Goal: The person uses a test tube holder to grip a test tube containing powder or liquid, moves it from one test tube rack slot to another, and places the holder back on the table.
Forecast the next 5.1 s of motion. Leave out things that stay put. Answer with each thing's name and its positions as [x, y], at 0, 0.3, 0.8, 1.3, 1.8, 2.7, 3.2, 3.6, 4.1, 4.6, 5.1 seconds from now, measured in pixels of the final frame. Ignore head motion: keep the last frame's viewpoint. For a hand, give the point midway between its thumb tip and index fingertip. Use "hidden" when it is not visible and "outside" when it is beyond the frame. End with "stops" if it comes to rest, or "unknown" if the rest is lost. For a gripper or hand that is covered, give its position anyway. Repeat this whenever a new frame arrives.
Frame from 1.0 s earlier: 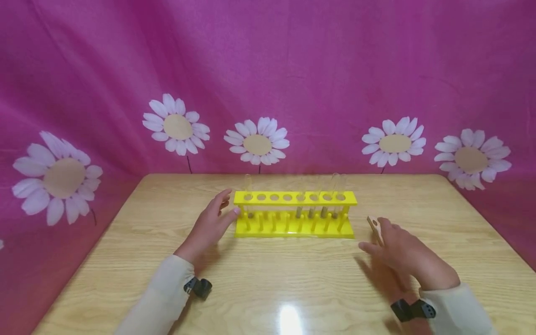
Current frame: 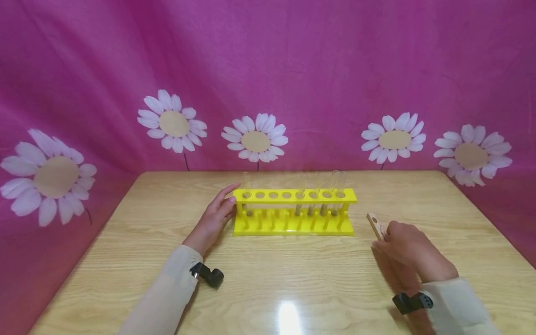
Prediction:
wooden test tube holder: [379, 230] [381, 231] [381, 232] [379, 232] [383, 215] [388, 195] [386, 190] [371, 186] [351, 177] [334, 178] [324, 182]
right hand: [380, 243] [382, 243] [385, 243] [387, 244] [391, 228] [397, 205] [394, 201] [379, 195] [357, 188] [342, 188] [335, 193]

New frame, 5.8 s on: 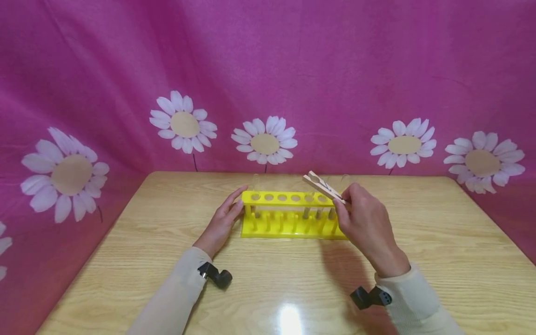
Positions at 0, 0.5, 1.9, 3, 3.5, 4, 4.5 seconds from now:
wooden test tube holder: [328, 190] [327, 195] [325, 198] [330, 190] [329, 186] [332, 181] [322, 180]
glass test tube with gray powder: [309, 197] [309, 197] [308, 198] [314, 186] [313, 181] [316, 177] [307, 176]
right hand: [339, 201] [338, 203] [335, 207] [334, 201] [334, 196] [338, 193] [330, 195]

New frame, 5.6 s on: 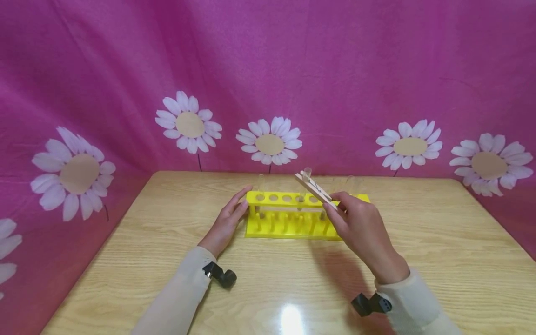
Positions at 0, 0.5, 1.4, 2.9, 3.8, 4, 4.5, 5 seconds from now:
wooden test tube holder: [318, 191] [317, 195] [317, 198] [315, 198] [318, 191] [319, 190] [322, 187] [326, 183]
glass test tube with gray powder: [304, 188] [302, 194] [300, 198] stops
right hand: [326, 204] [325, 206] [324, 207] [325, 209] [329, 204] [330, 203] [332, 200] [336, 197]

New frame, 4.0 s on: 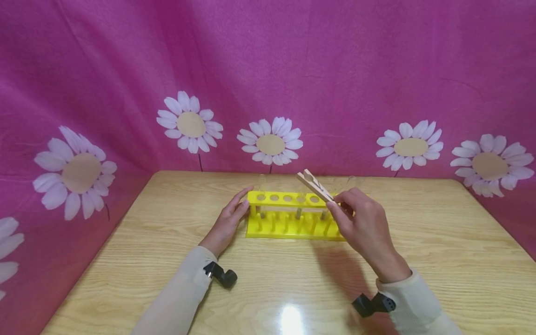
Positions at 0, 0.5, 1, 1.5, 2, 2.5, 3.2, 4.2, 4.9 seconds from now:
wooden test tube holder: [320, 190] [323, 187] [327, 183] [337, 179] [358, 175] [382, 173] [392, 190] [392, 217] [387, 223]
right hand: [331, 203] [333, 201] [337, 197] [346, 194] [364, 185] [392, 183] [399, 196] [399, 222] [395, 230]

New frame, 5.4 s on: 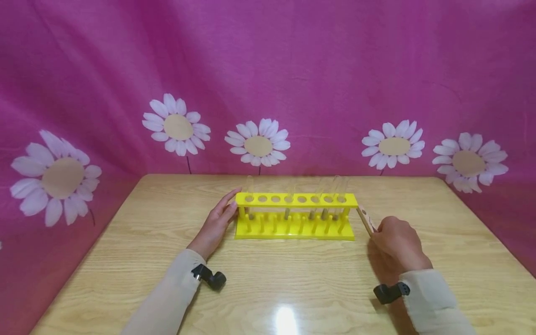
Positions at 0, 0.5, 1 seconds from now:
right hand: [375, 237] [373, 236] [369, 222]

